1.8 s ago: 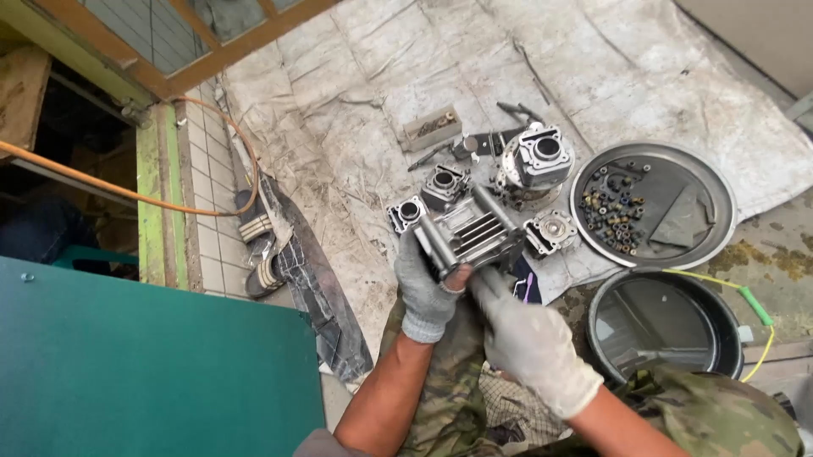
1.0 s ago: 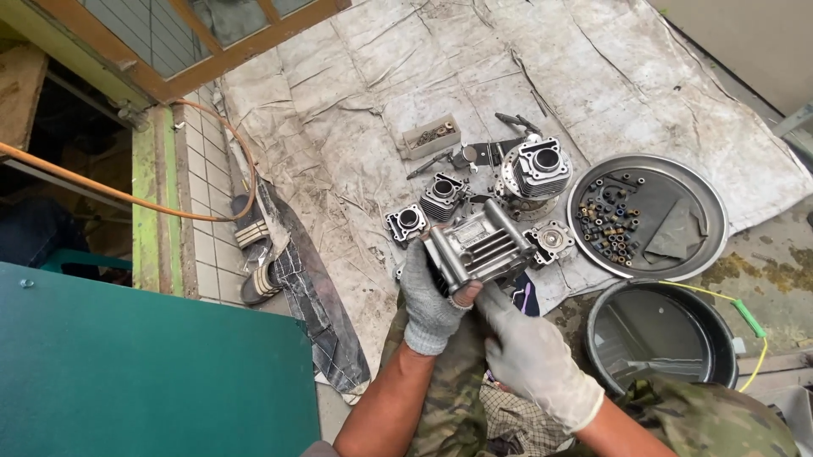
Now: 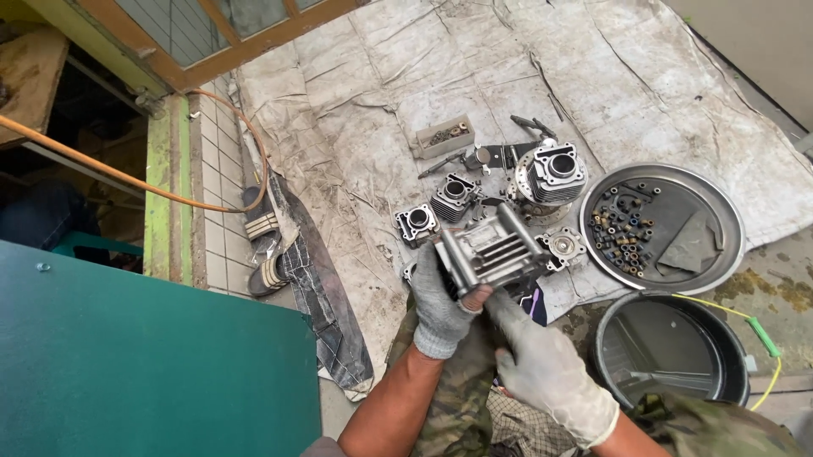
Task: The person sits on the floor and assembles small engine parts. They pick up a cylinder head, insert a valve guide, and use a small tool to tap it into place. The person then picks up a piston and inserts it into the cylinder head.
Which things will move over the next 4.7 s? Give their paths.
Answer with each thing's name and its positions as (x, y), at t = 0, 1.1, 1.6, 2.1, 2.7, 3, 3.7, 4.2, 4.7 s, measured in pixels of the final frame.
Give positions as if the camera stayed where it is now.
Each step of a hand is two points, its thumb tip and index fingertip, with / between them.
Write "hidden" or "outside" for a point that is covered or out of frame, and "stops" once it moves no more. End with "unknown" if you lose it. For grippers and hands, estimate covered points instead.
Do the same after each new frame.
finned metal engine cylinder block: (490, 253) (494, 246) (483, 247) (510, 254) (481, 242) (493, 247) (496, 247) (505, 250) (469, 241)
left hand: (493, 287)/(456, 231) (489, 268)/(448, 226) (491, 272)/(448, 225) (510, 294)/(471, 227) (473, 264)/(440, 223) (490, 274)/(449, 233) (506, 280)/(460, 234) (519, 287)/(470, 231) (456, 261)/(417, 223)
right hand: (502, 345)/(488, 289) (487, 335)/(487, 303) (491, 346)/(471, 294) (505, 314)/(506, 309) (508, 350)/(477, 285) (512, 319)/(505, 290) (474, 316)/(484, 300) (490, 326)/(479, 304) (542, 298)/(526, 273)

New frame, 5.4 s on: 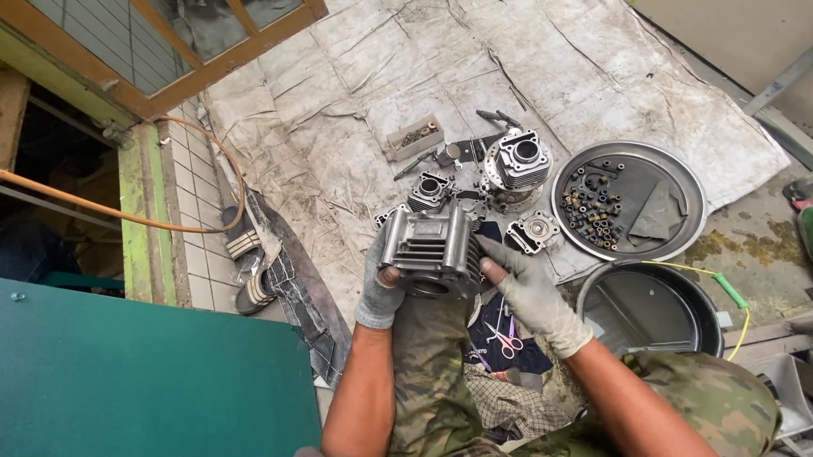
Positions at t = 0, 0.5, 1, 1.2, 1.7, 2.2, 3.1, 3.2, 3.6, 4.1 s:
finned metal engine cylinder block: (432, 250) (417, 261) (394, 273) (396, 270) (469, 293) (462, 314) (416, 273) (421, 277) (444, 301) (482, 379)
small gray sandpaper piece: hidden hidden (446, 311) (522, 276) (516, 366) (539, 344) (584, 303) (576, 310) hidden hidden
left hand: (400, 269)/(395, 209) (432, 304)/(367, 252) (379, 303)/(382, 255) (346, 290)/(376, 235) (444, 308)/(458, 239) (436, 325)/(459, 259) (379, 251)/(408, 231) (383, 249)/(414, 238) (426, 274)/(428, 273) (463, 349)/(467, 343)
right hand: (483, 262)/(478, 240) (466, 287)/(463, 257) (465, 340)/(454, 303) (531, 312)/(529, 275) (531, 366)/(497, 333) (519, 413)/(469, 354) (600, 290)/(582, 276) (588, 292)/(570, 277) (578, 303)/(557, 295) (550, 329)/(541, 321)

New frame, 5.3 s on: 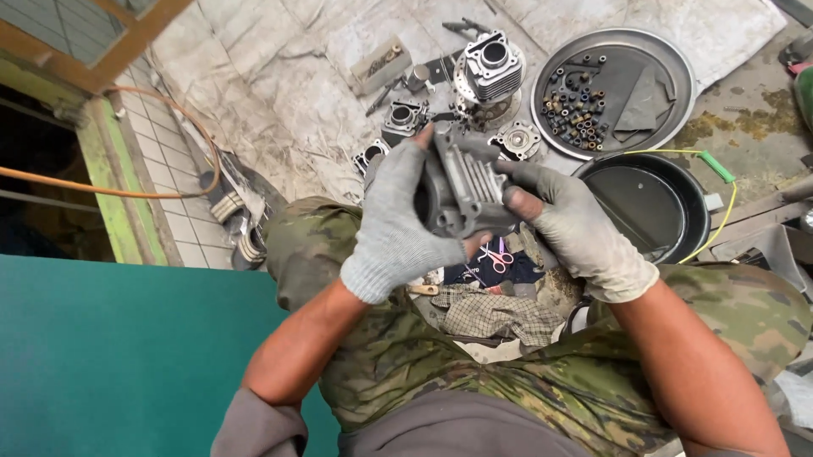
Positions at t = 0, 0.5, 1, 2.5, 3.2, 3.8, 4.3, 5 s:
finned metal engine cylinder block: (465, 185) (494, 217) (493, 221) (323, 86) (350, 87) (367, 93) (379, 82) (382, 93)
small gray sandpaper piece: hidden hidden hidden (464, 192) (462, 217) (460, 236) stops
small metal chain tensioner: (498, 225) (498, 225) (498, 225) (498, 225) (497, 226) (498, 227) (508, 235) (510, 243)
left hand: (486, 243)/(432, 124) (487, 257)/(486, 154) (495, 252)/(508, 136) (313, 106)/(257, 38) (339, 103)/(304, 41) (357, 108)/(331, 50) (367, 102)/(344, 45) (374, 105)/(349, 46)
right hand: (510, 189)/(502, 163) (482, 223)/(508, 186) (488, 231)/(486, 219) (471, 184)/(494, 193) (486, 227)/(481, 235) (503, 228)/(512, 222) (503, 237)/(504, 232) (510, 243)/(516, 241)

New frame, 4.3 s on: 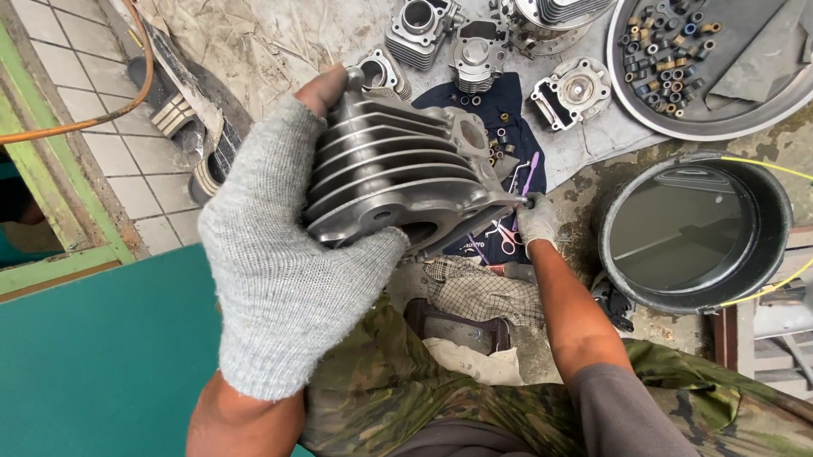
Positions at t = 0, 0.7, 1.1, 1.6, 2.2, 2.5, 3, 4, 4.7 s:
finned metal engine cylinder block: (409, 175) (412, 191) (411, 211) (456, 221) (632, 294) (636, 265) (634, 261) (633, 276) (514, 342)
small metal chain tensioner: (526, 202) (526, 214) (518, 192) (661, 168) (790, 191) (754, 156) (746, 152) (795, 186) (788, 315)
left hand: (379, 208)/(335, 76) (393, 200)/(347, 80) (394, 217)/(350, 92) (429, 224)/(387, 71) (654, 327)/(631, 213) (661, 285)/(644, 229) (667, 279)/(641, 227) (615, 254)/(601, 219) (553, 272)/(569, 253)
right hand: (519, 204)/(521, 197) (526, 214)/(533, 212) (521, 195)/(524, 186) (700, 169)/(683, 137) outside/(812, 161) (793, 170)/(786, 140) (765, 170)/(759, 145) outside outside

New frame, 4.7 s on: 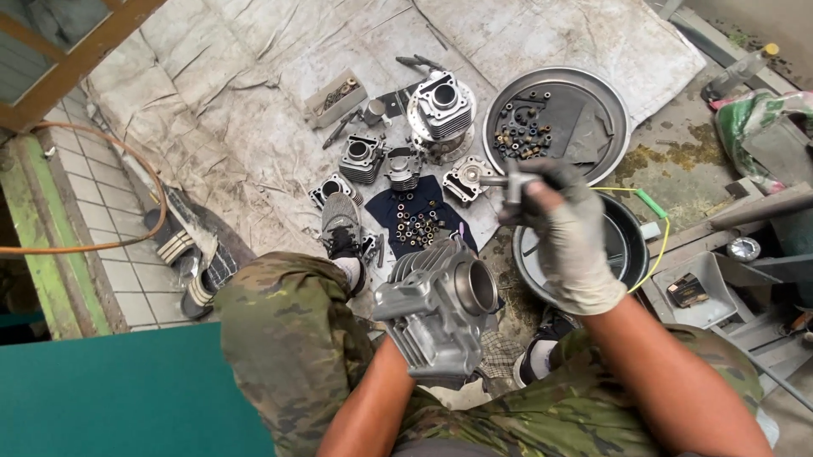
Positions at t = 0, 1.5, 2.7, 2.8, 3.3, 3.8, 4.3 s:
finned metal engine cylinder block: (434, 308) (404, 278) (435, 286) (438, 285) (435, 287) (428, 286) (426, 286)
small metal chain tensioner: (514, 189) (486, 247) (484, 271) (476, 281) (461, 294) (456, 296) (449, 290)
left hand: (442, 245)/(452, 234) (353, 244)/(371, 237) (378, 245)/(394, 240) (382, 245)/(398, 240) (394, 251)/(403, 241) (385, 250)/(396, 242) (373, 252)/(392, 242)
right hand: (527, 182)/(525, 164) (487, 240)/(476, 244) (482, 282)/(471, 253) (477, 291)/(462, 258) (470, 321)/(444, 267) (465, 319)/(444, 280) (472, 299)/(444, 280)

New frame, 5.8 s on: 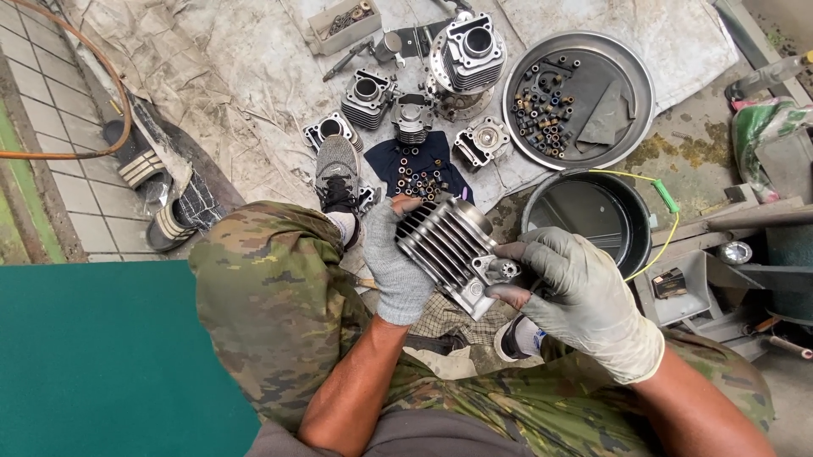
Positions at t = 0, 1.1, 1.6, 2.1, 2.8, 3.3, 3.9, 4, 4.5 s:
finned metal engine cylinder block: (452, 254) (435, 241) (448, 222) (486, 246) (454, 324) (463, 299) (465, 243) (470, 241) (508, 237)
small metal chain tensioner: (500, 269) (472, 245) (488, 216) (520, 230) (471, 297) (464, 277) (455, 214) (464, 212) (514, 192)
left hand: (397, 215)/(416, 203) (358, 210)/(383, 201) (419, 212)/(389, 202) (457, 248)/(437, 221) (450, 286)/(464, 256) (463, 318)/(466, 229) (472, 248)/(446, 194) (477, 244)/(449, 195) (499, 225)/(484, 187)
right hand: (493, 298)/(501, 249) (460, 319)/(505, 202) (447, 275)/(513, 184) (497, 311)/(530, 199) (488, 383)/(476, 265) (483, 340)/(476, 232) (512, 247)/(488, 185) (519, 235)/(492, 181) (535, 186)/(528, 175)

